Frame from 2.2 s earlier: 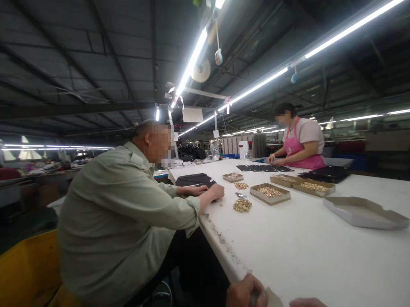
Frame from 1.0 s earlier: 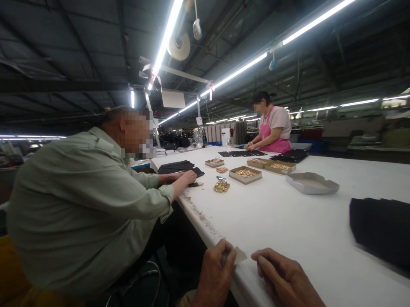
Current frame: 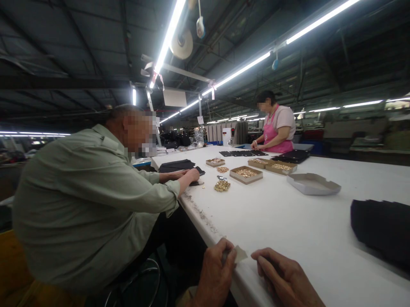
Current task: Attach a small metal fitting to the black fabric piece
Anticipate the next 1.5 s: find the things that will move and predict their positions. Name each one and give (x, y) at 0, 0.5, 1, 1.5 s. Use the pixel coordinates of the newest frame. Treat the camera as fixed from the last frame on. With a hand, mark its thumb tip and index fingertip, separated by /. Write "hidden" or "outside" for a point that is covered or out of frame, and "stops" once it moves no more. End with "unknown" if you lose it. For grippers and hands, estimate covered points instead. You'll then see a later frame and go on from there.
right hand: (259, 254)/(252, 261) (253, 257)/(247, 252) (250, 256)/(244, 255) (249, 255)/(244, 256)

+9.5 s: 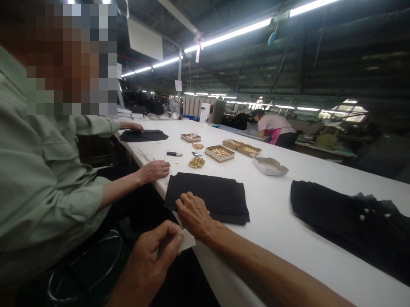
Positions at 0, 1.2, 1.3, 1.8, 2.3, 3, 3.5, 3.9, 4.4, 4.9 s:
small beige piece of tape backing paper: (186, 240) (223, 249) (222, 249) (224, 254) (221, 243) (218, 229) (234, 251) hidden hidden hidden
black fabric piece with a metal fitting: (208, 196) (213, 207) stops
left hand: (182, 233)/(179, 245) (223, 243)/(223, 226) (225, 246)/(227, 235) (226, 248)/(228, 264) (225, 233)/(224, 254) (226, 230)/(226, 242) (231, 255)/(237, 260) (231, 257)/(239, 257) (235, 253)/(241, 248) (235, 254)/(240, 247)
right hand: (180, 210)/(178, 209) (232, 248)/(234, 260) (232, 250)/(234, 261) (228, 253)/(234, 268) (230, 248)/(228, 262) (244, 216)/(243, 226) (242, 216)/(241, 227) (241, 218)/(239, 226) (241, 218)/(239, 224) (243, 219)/(244, 226)

